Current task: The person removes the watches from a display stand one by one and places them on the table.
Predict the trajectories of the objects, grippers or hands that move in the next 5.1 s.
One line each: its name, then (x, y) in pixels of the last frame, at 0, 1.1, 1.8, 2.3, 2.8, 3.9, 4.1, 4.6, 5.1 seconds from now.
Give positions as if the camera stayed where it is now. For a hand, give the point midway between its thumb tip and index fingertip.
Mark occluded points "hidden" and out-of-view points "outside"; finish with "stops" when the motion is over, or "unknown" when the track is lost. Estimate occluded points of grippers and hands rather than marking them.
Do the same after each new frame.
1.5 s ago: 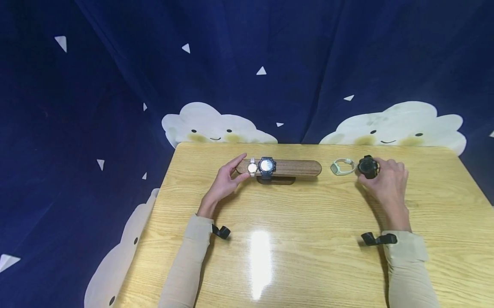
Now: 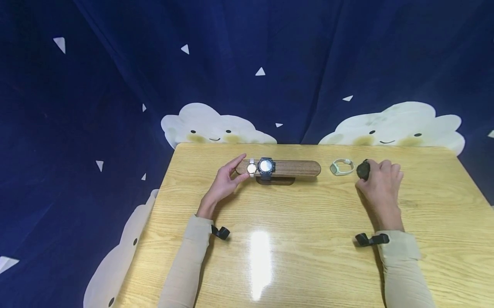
right hand: (368, 171) (325, 171) (314, 170) (309, 168) stops

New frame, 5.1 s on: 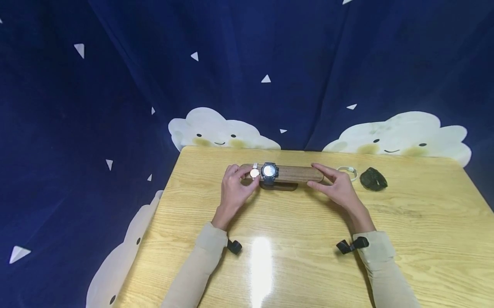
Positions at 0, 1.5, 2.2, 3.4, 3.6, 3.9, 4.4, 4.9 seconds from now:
small silver watch with white face: (254, 173) (248, 172) (245, 171) (236, 169) (234, 168) (228, 167) (223, 167) (217, 167)
left hand: (258, 173) (250, 172) (248, 172) (240, 170) (237, 169) (231, 168) (226, 168) (219, 168)

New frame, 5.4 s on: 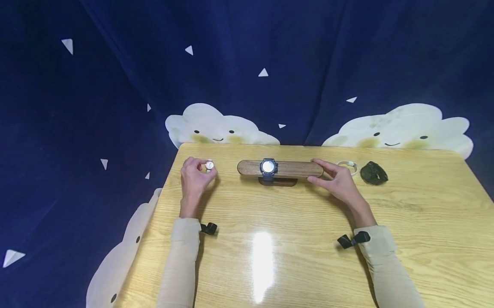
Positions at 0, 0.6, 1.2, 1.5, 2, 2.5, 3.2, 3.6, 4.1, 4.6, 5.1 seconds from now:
small silver watch with white face: (209, 165) (219, 170) (221, 172) (222, 173) (220, 173) (216, 173) stops
left hand: (213, 166) (223, 172) (225, 173) (225, 174) (224, 174) (223, 163) (241, 158) (253, 162) (261, 166) (265, 167) (269, 169)

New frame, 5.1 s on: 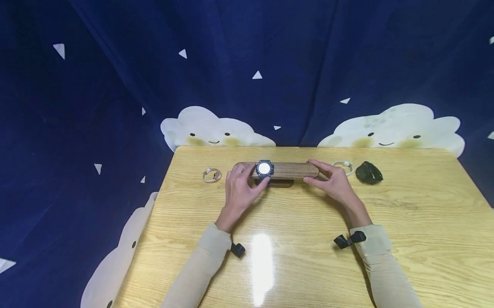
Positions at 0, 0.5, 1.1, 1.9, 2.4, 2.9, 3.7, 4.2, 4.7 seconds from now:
navy blue sports watch: (265, 169) (265, 169) (263, 170) (259, 169) (251, 169) (246, 170) (238, 170) (232, 169) (225, 170)
left hand: (265, 170) (266, 171) (264, 171) (261, 171) (255, 171) (248, 171) (239, 171) (233, 172) (227, 172)

